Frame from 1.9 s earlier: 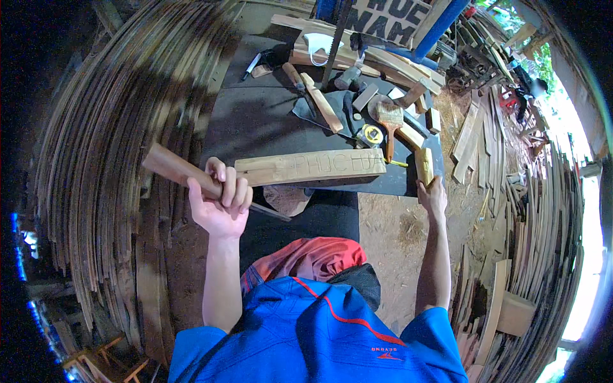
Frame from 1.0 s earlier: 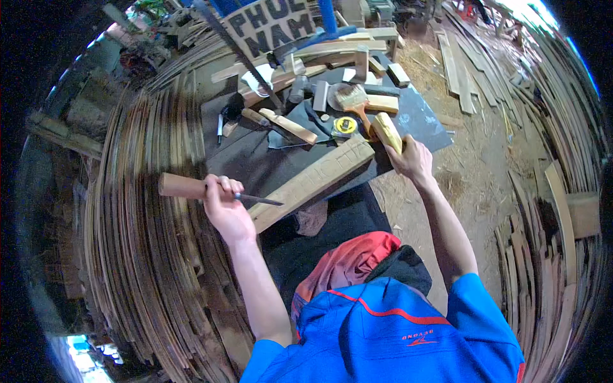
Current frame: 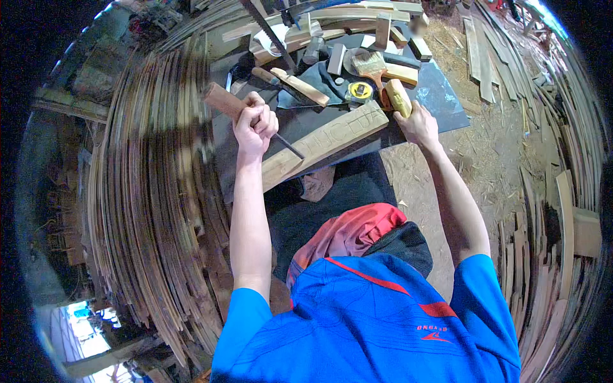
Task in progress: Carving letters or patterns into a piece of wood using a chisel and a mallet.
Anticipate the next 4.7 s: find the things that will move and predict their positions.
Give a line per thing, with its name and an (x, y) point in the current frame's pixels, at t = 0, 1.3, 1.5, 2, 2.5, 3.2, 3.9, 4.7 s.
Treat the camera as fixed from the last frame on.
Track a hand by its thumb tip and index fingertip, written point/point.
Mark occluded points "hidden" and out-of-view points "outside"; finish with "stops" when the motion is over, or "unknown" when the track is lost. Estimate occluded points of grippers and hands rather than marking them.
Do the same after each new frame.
wooden-handled chisel: (247, 117) (224, 189) (217, 185) (236, 216) (264, 210) (233, 132) (200, 167) (238, 143)
yellowish wooden block mallet: (399, 101) (404, 101) (404, 100) (408, 103) (404, 96) (405, 98) (340, 113) (322, 127)
left hand: (256, 103)/(257, 112) (213, 169)/(222, 181) (210, 165)/(216, 177) (245, 189)/(247, 200) (279, 177)/(273, 192) (243, 112)/(239, 119) (202, 143)/(208, 158) (260, 149)/(254, 153)
right hand: (396, 113)/(411, 109) (400, 111)/(415, 109) (401, 110)/(414, 108) (405, 114)/(417, 110) (398, 106)/(413, 104) (401, 108)/(416, 108) (348, 127)/(355, 112) (327, 138)/(337, 122)

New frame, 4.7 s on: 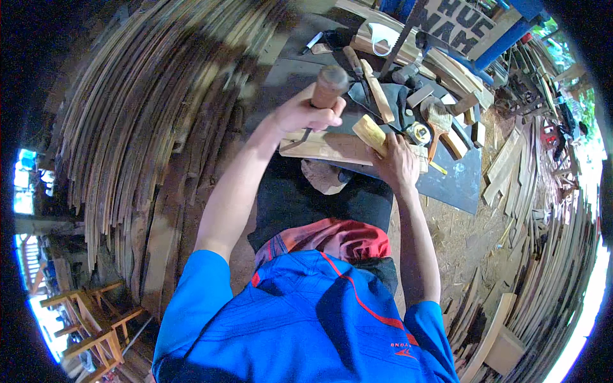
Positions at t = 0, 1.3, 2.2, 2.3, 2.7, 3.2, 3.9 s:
wooden-handled chisel: (322, 101) (257, 101) (249, 105) (247, 106) (229, 132) (237, 118) (289, 103)
left hand: (339, 123)/(328, 122) (282, 88)/(276, 95) (271, 87)/(259, 105) (265, 88)/(258, 107) (215, 115)/(219, 129) (244, 104)/(241, 118) (314, 97)/(304, 108)

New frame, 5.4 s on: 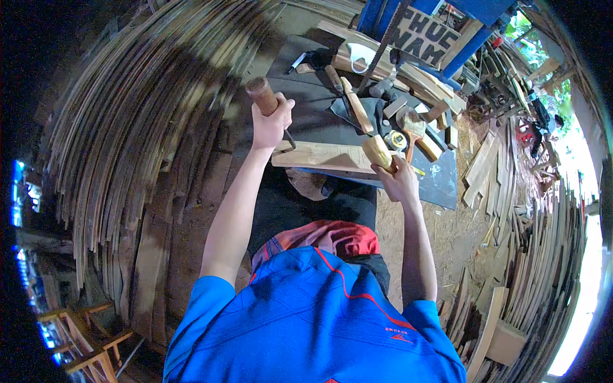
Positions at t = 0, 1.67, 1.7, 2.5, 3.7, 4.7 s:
wooden-handled chisel: (269, 108) (277, 96) (278, 94) (273, 94) (292, 94) (300, 97)
yellowish wooden block mallet: (379, 156) (352, 148) (353, 147) (351, 148) (354, 145) (382, 111)
left hand: (293, 101)/(283, 111) (293, 78)/(285, 98) (294, 77)/(286, 97) (289, 79)/(281, 97) (311, 89)/(305, 103) (319, 93)/(312, 106)
right hand: (373, 166)/(389, 166) (355, 159)/(362, 144) (355, 160)/(362, 144) (353, 158)/(363, 146) (360, 159)/(366, 146) (382, 122)/(394, 113)

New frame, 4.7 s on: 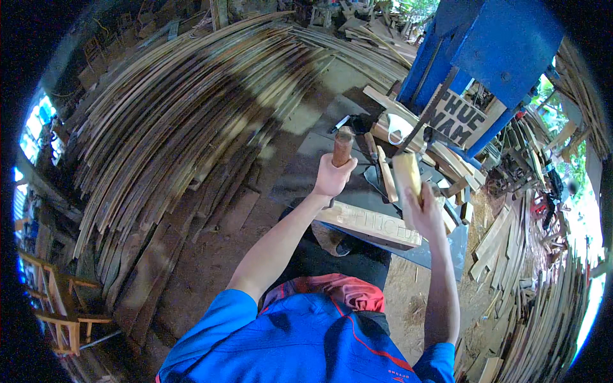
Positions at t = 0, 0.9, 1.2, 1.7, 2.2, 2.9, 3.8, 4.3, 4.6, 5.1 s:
wooden-handled chisel: (340, 160) (339, 163) (343, 160) (324, 174) (276, 175) (287, 176) (332, 160) (333, 159) (335, 159) (340, 172)
yellowish wooden block mallet: (408, 184) (387, 103) (432, 113) (412, 209) (402, 250) (398, 250) (398, 257) (394, 257) (393, 257) (391, 251)
left hand: (356, 159)/(349, 170) (355, 162)/(348, 171) (359, 163)/(352, 173) (342, 171)/(337, 176) (259, 154)/(266, 155) (293, 149)/(289, 172) (349, 160)/(339, 168) (352, 160)/(342, 165) (352, 160)/(342, 167) (358, 176)/(349, 180)
right hand: (406, 194)/(417, 186) (379, 129)/(398, 123) (415, 105)/(426, 100) (407, 222)/(407, 216) (399, 256)/(397, 256) (395, 259)/(394, 260) (393, 265)/(395, 264) (389, 263)/(391, 261) stops

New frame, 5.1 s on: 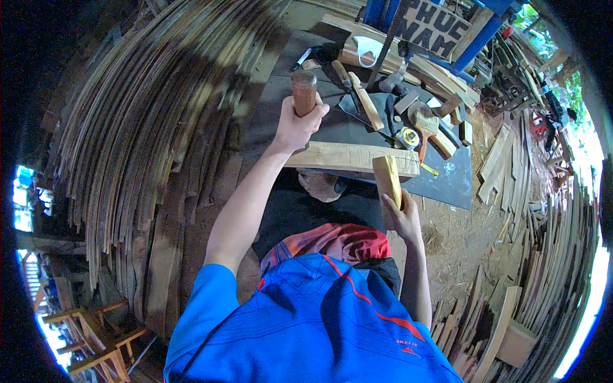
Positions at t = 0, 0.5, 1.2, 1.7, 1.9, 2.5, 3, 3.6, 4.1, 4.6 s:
wooden-handled chisel: (305, 107) (306, 105) (302, 107) (291, 97) (301, 94) (310, 114) (314, 111) (306, 103) (316, 124) (310, 147)
yellowish wooden block mallet: (388, 185) (418, 47) (353, 60) (407, 164) (403, 172) (387, 179) (390, 181) (433, 180) (403, 140) (399, 133)
left hand: (327, 107)/(317, 115) (329, 105)/(320, 113) (322, 103)/(314, 111) (313, 87)/(303, 99) (325, 86)/(313, 99) (335, 116)/(321, 122) (338, 114)/(324, 120) (324, 103)/(312, 112) (334, 138)/(323, 127) (331, 157)/(317, 149)
right hand: (385, 195)/(389, 192) (420, 70)/(434, 49) (369, 108)/(384, 88) (410, 187)/(413, 173) (406, 193)/(407, 181) (391, 200)/(394, 188) (391, 201)/(392, 195) (435, 192)/(428, 194) (400, 153)/(398, 148) (399, 145)/(401, 138)

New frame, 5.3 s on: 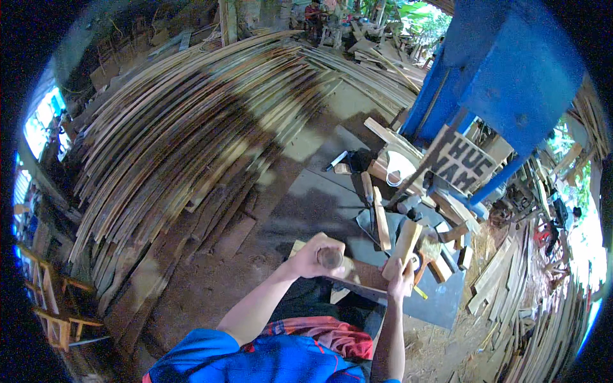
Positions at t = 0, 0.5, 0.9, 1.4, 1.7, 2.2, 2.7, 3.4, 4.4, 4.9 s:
wooden-handled chisel: (329, 259) (326, 245) (321, 244) (326, 213) (331, 218) (331, 220) (327, 212) (337, 218) (338, 221) (341, 221)
yellowish wooden block mallet: (403, 248) (401, 240) (400, 246) (400, 243) (400, 242) (402, 243) (402, 244) (403, 242) (404, 205) (376, 215)
left hand: (341, 269)/(329, 263) (341, 260)/(332, 254) (338, 257)/(329, 254) (341, 220)/(329, 224) (348, 221)/(331, 228) (347, 230)/(330, 231) (343, 218)/(330, 222) (352, 230)/(338, 230) (351, 232)/(342, 231) (355, 233)/(347, 234)
right hand: (397, 261)/(403, 255) (395, 252)/(396, 249) (395, 256)/(395, 252) (396, 253)/(394, 253) (396, 253)/(396, 249) (399, 254)/(399, 250) (400, 253)/(399, 250) (401, 253)/(401, 250) (412, 250)/(423, 236) (389, 247)/(405, 242)

